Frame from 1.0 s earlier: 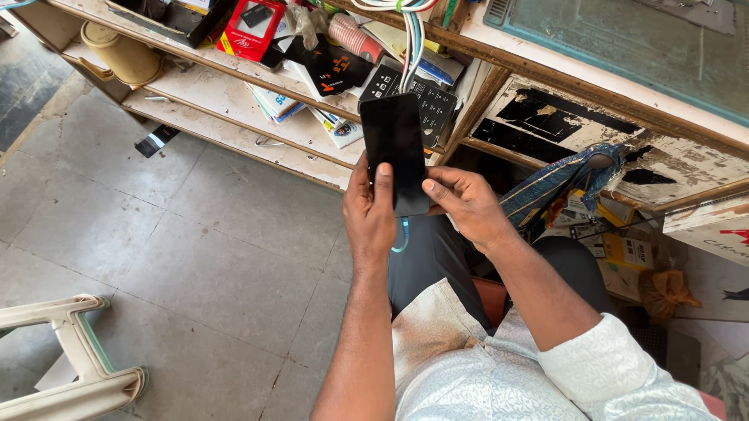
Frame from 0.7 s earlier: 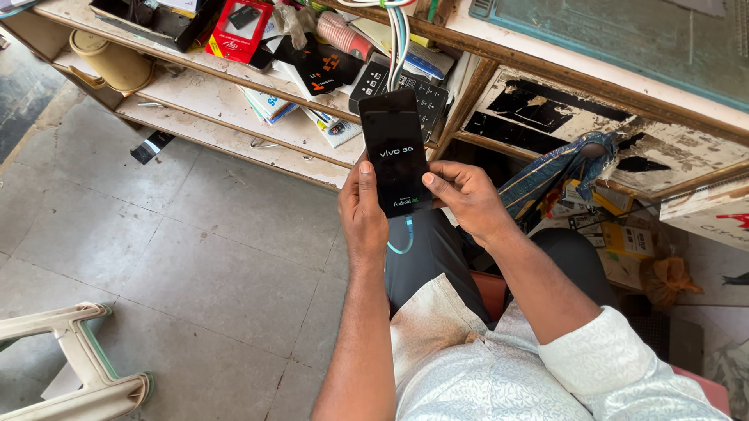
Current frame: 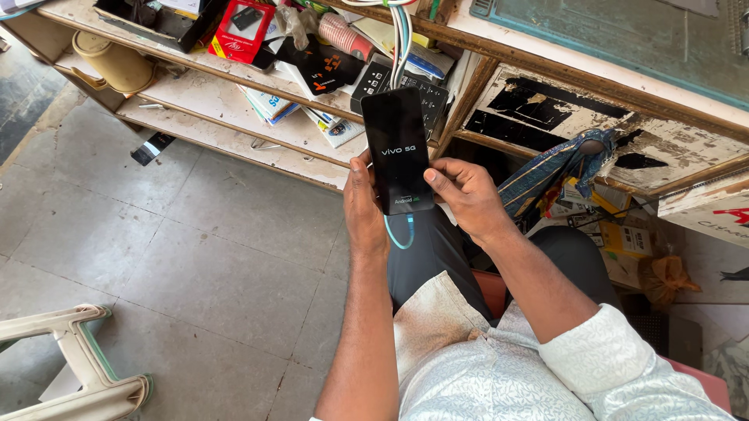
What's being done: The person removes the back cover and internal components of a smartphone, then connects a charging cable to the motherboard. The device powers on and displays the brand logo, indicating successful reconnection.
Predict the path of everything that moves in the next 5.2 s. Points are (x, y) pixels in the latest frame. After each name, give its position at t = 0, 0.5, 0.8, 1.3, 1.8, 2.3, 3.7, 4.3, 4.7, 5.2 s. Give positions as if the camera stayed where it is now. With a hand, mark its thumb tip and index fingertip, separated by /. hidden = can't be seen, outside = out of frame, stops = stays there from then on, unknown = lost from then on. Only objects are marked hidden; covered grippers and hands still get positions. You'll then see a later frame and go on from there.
left hand: (352, 163)/(374, 146) (359, 162)/(381, 141) (370, 159)/(381, 142) (362, 159)/(389, 152) (362, 163)/(387, 144) (363, 161)/(385, 139) (366, 160)/(389, 141) (364, 159)/(388, 143) (363, 160)/(383, 141) (379, 159)/(390, 142)
right hand: (429, 171)/(419, 175) (427, 171)/(417, 169) (426, 171)/(418, 170) (422, 175)/(420, 165) (422, 177)/(421, 163) (422, 175)/(420, 163) (421, 178)/(426, 160) (419, 177)/(424, 159) (421, 176)/(420, 157) (425, 171)/(430, 145)

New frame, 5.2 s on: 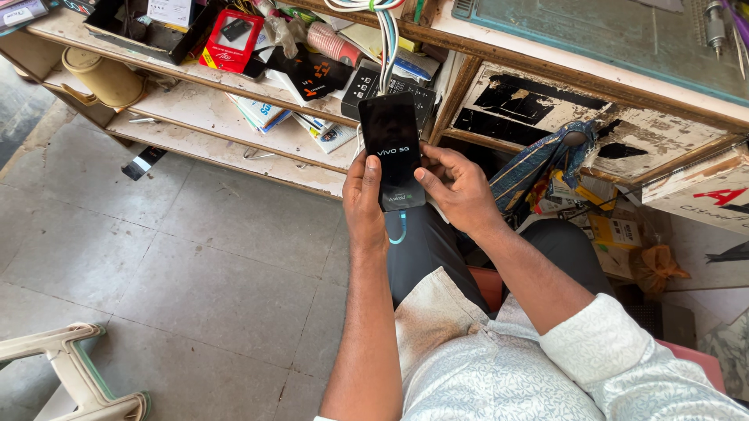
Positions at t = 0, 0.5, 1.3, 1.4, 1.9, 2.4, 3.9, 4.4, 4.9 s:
left hand: (371, 161)/(380, 144) (371, 161)/(379, 145) (364, 159)/(381, 143) (361, 159)/(381, 143) (358, 159)/(380, 143) (357, 158)/(380, 140) (349, 163)/(372, 141) (348, 163)/(371, 143) (337, 166)/(366, 149)
right hand: (415, 172)/(420, 147) (416, 172)/(420, 148) (415, 172)/(416, 155) (415, 173)/(416, 156) (412, 174)/(412, 159) (410, 180)/(418, 130) (388, 185)/(380, 144) (386, 163)/(384, 103) (386, 212)/(368, 184)

